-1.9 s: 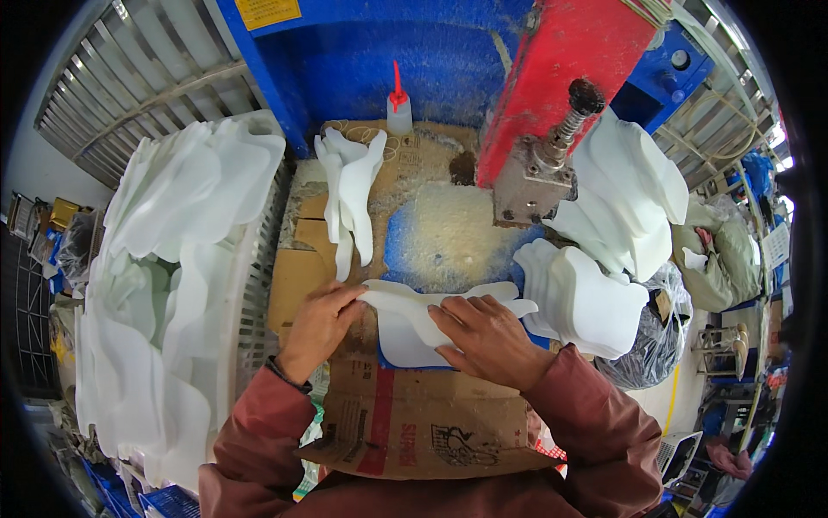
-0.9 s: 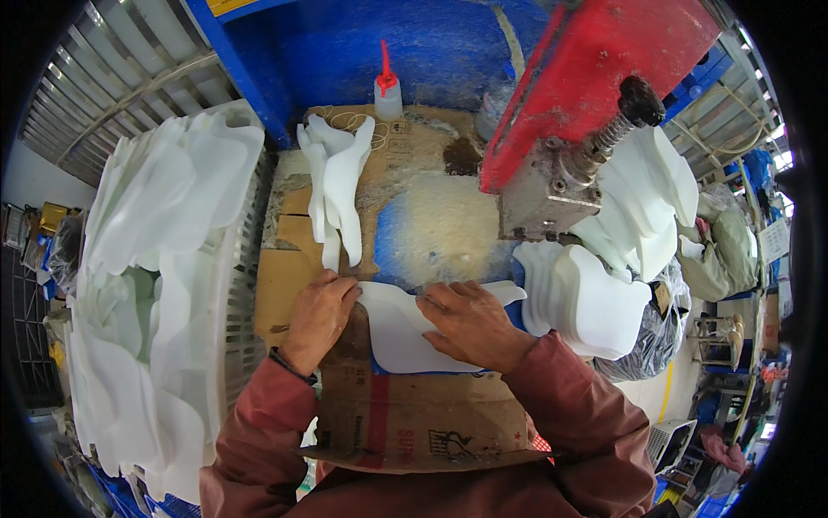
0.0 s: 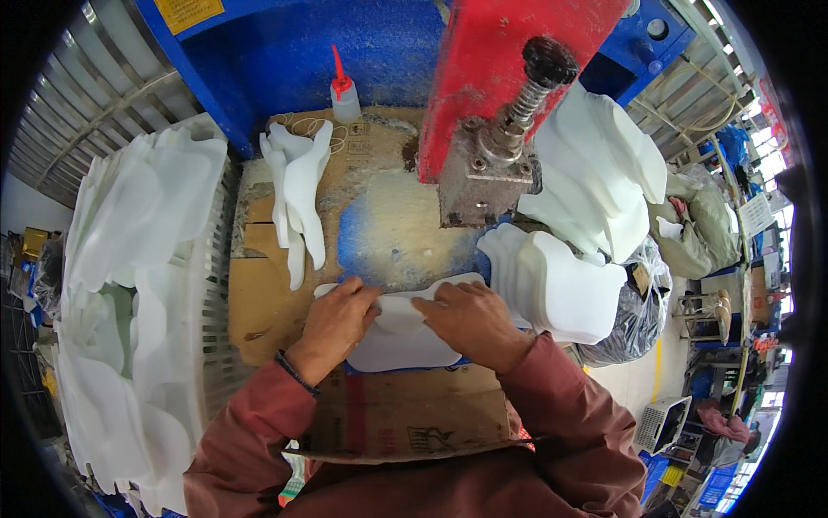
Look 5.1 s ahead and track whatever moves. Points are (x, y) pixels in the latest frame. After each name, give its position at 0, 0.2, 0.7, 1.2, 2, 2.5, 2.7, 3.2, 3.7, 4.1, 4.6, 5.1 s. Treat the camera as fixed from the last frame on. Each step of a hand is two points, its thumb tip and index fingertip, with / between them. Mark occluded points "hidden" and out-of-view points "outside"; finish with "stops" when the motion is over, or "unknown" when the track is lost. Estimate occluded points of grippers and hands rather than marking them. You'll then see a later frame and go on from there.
wide white foam panel: (401, 343) (401, 343) (401, 343) (401, 343) (401, 343) (401, 343) (401, 343) (401, 343) (408, 356) (396, 359) (395, 349) (426, 325)
narrow curved white foam strip: (401, 315) (406, 313) (406, 309) (407, 308) (425, 297) (424, 296) (425, 297) (426, 294) (406, 296) (402, 299) (401, 292) (419, 279)
left hand: (375, 310)/(376, 296) (381, 315)/(378, 304) (384, 315)/(374, 301) (385, 312)/(371, 303) (419, 332)/(428, 302) (419, 329)/(427, 302) (420, 333)/(430, 301) (418, 331)/(429, 302) (412, 327)/(420, 294) (396, 357)/(401, 325) (398, 348)/(409, 315) (382, 281)/(400, 270)
right hand: (432, 324)/(423, 306) (456, 314)/(453, 298) (455, 289)/(454, 280) (450, 288)/(453, 278) (476, 294)/(478, 283) (478, 283)/(481, 281) (477, 281)/(481, 280) (473, 279)/(487, 281) (471, 319)/(477, 309) (470, 312)/(470, 307) (467, 295)/(466, 285) (466, 304)/(454, 318)

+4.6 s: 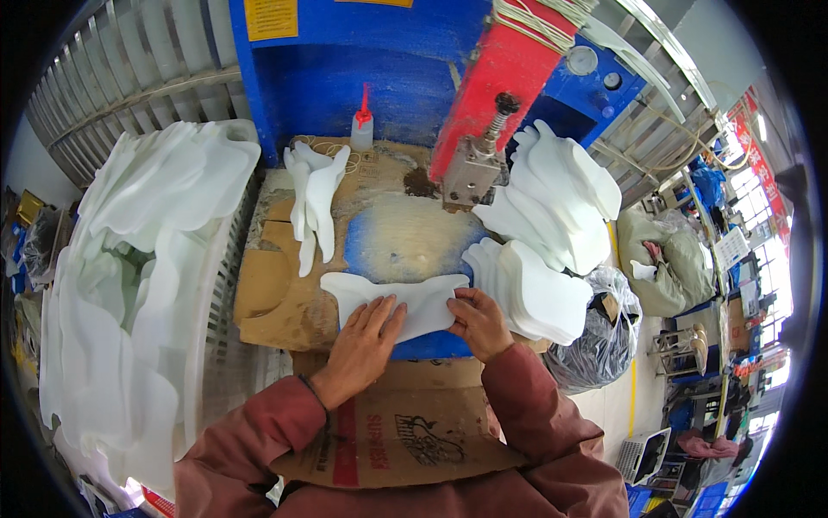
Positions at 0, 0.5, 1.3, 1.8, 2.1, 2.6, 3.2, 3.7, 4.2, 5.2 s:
wide white foam panel: (399, 310) (431, 280) (438, 268) (503, 278) (517, 286) (568, 290) (511, 335) (499, 362) (478, 391) (417, 385)
narrow curved white foam strip: (395, 293) (413, 279) (404, 264) (433, 292) (440, 305) (466, 295) (420, 304) (420, 334) (441, 342) (430, 344)
left hand: (389, 341)/(401, 309) (382, 277)/(397, 270) (368, 261)/(389, 253) (399, 280)/(408, 282) (416, 300)/(415, 297) (426, 292)/(437, 285) (387, 361)/(410, 343) (394, 392)/(414, 354) (437, 360)/(443, 324) (360, 370)/(356, 354)
right hand: (451, 299)/(450, 295) (450, 311)/(438, 325) (440, 315)/(431, 323) (435, 315)/(426, 321) (436, 319)/(427, 318) (432, 317)/(423, 321) (488, 322)/(456, 305) (460, 341)/(450, 329) (447, 369)/(440, 339) (504, 329)/(496, 320)

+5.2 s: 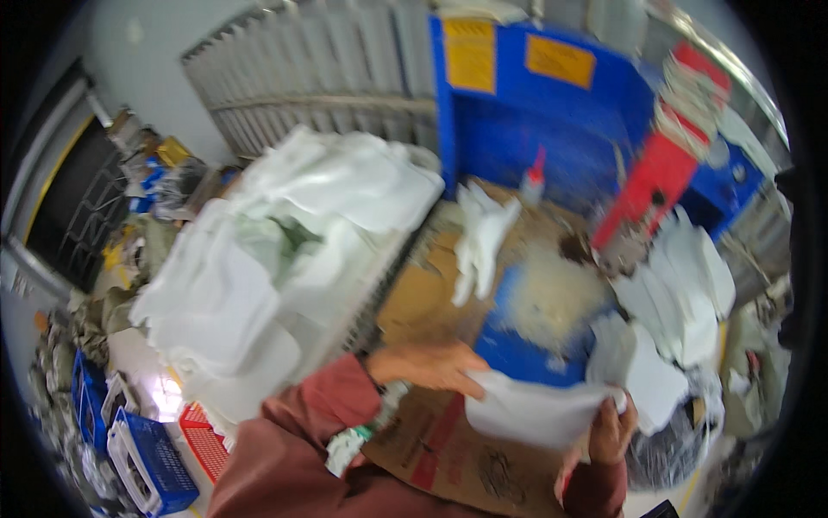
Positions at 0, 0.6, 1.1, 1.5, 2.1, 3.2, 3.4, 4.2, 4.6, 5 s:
wide white foam panel: (536, 413) (526, 391) (366, 215) (241, 126) (254, 123) hidden hidden hidden hidden hidden
narrow curved white foam strip: (541, 395) (528, 369) (355, 176) (230, 113) (243, 113) hidden hidden hidden hidden hidden
wide white foam panel: (656, 383) (656, 383) (656, 383) (656, 383) (656, 383) (656, 383) (656, 383) (665, 384) (567, 377) (513, 363)
left hand: (476, 398)/(475, 384) (483, 363)/(501, 331) (270, 197)/(273, 152) (183, 138)/(183, 133) (213, 135)/(208, 137) unknown
right hand: (605, 400)/(601, 390) (608, 371)/(608, 350) (578, 372)/(575, 351) (573, 380)/(563, 364) (572, 405)/(565, 395) (622, 421)/(649, 387) (615, 416)/(637, 385) (655, 413)/(663, 388) (562, 435)/(554, 409) (573, 352)/(563, 340)

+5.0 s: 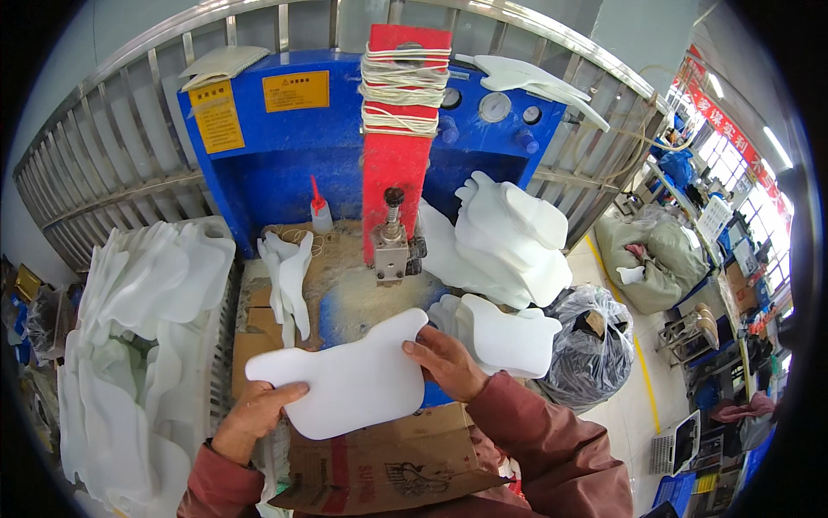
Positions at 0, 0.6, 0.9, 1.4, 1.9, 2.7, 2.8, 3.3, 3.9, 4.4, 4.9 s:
wide white foam panel: (351, 382) (315, 357) (318, 353) (343, 334) (380, 322) (386, 318) (393, 320) (411, 322) (437, 333) (453, 338) (397, 381)
left hand: (305, 388)/(305, 360) (264, 359)/(264, 334) (265, 355)/(267, 330) (289, 329)/(293, 308) (332, 320)/(334, 307) (331, 315)/(331, 308) (338, 315)/(337, 309) (355, 319)/(355, 311) (381, 329)/(383, 317) (402, 334)/(404, 323) (339, 370)/(343, 359)
right hand: (407, 347)/(397, 338) (376, 326)/(367, 313) (380, 323)/(370, 309) (407, 308)/(398, 295) (445, 297)/(437, 288) (452, 291)/(442, 283) (457, 294)/(448, 286) (477, 300)/(467, 295) (500, 314)/(492, 305) (517, 323)/(509, 316) (466, 368)/(457, 361)

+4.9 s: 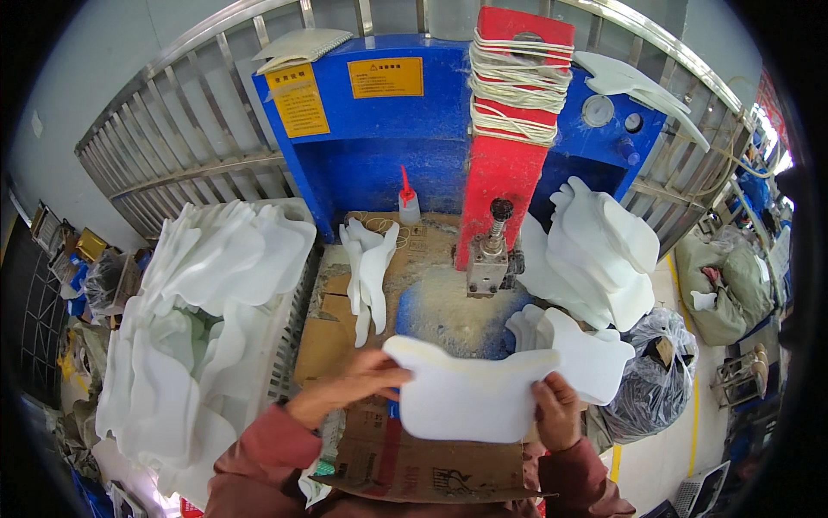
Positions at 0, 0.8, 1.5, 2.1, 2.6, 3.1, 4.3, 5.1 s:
wide white foam panel: (467, 395) (429, 427) stops
narrow curved white foam strip: (374, 269) (380, 265) (418, 365) (425, 414) (421, 411) (417, 406) (420, 399) (440, 400)
left hand: (410, 375)/(415, 362) (373, 280)/(365, 264) (418, 387)/(425, 366) (356, 382)/(361, 359) (363, 409)/(367, 393) (365, 396)/(362, 389) (387, 397)/(388, 384) (423, 411)/(416, 404)
right hand: (537, 389)/(530, 380) (500, 428)/(499, 419) (419, 399)/(429, 350) (450, 444)/(438, 402) (441, 442)/(428, 407) (433, 434)/(418, 401) (434, 421)/(424, 407) (480, 399)/(480, 389)

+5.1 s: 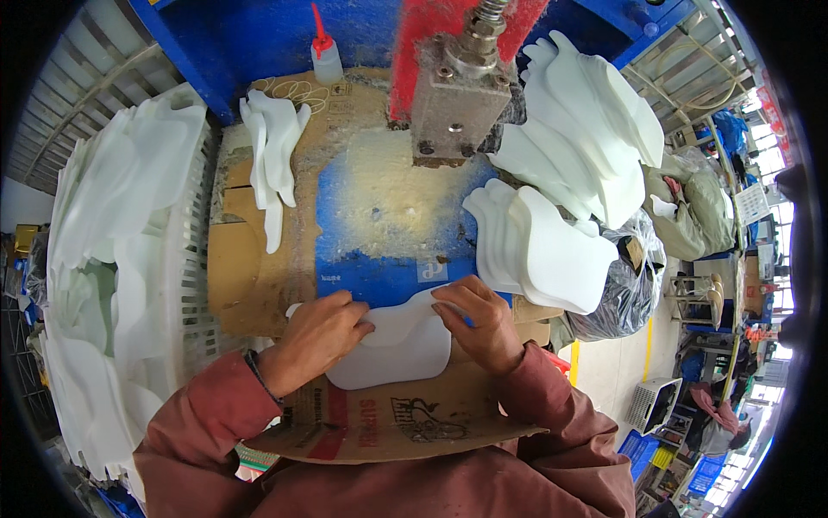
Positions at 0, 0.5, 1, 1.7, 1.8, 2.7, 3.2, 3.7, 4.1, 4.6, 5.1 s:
wide white foam panel: (388, 352) (388, 352) (388, 352) (388, 352) (388, 352) (393, 346) (421, 322) (212, 260) (63, 197) hidden hidden
narrow curved white foam strip: (387, 325) (385, 324) (411, 301) (415, 300) (415, 300) hidden hidden (206, 240) hidden hidden hidden
left hand: (368, 329)/(358, 320) (367, 329)/(363, 313) (400, 330)/(413, 308) (399, 338)/(411, 308) (398, 336)/(411, 307) (411, 321)/(423, 291) (381, 325)/(389, 285) (179, 290)/(184, 247) (37, 247)/(32, 219) (45, 248)/(44, 217) (280, 331)/(292, 280)
right hand: (440, 310)/(439, 296) (434, 303)/(431, 295) (448, 303)/(449, 287) (457, 289)/(461, 286) (457, 288)/(461, 284) (466, 277)/(474, 271) (455, 296)/(450, 281) (465, 300)/(451, 265) (542, 307)/(542, 279) (535, 296)/(551, 261) (561, 289)/(562, 262)

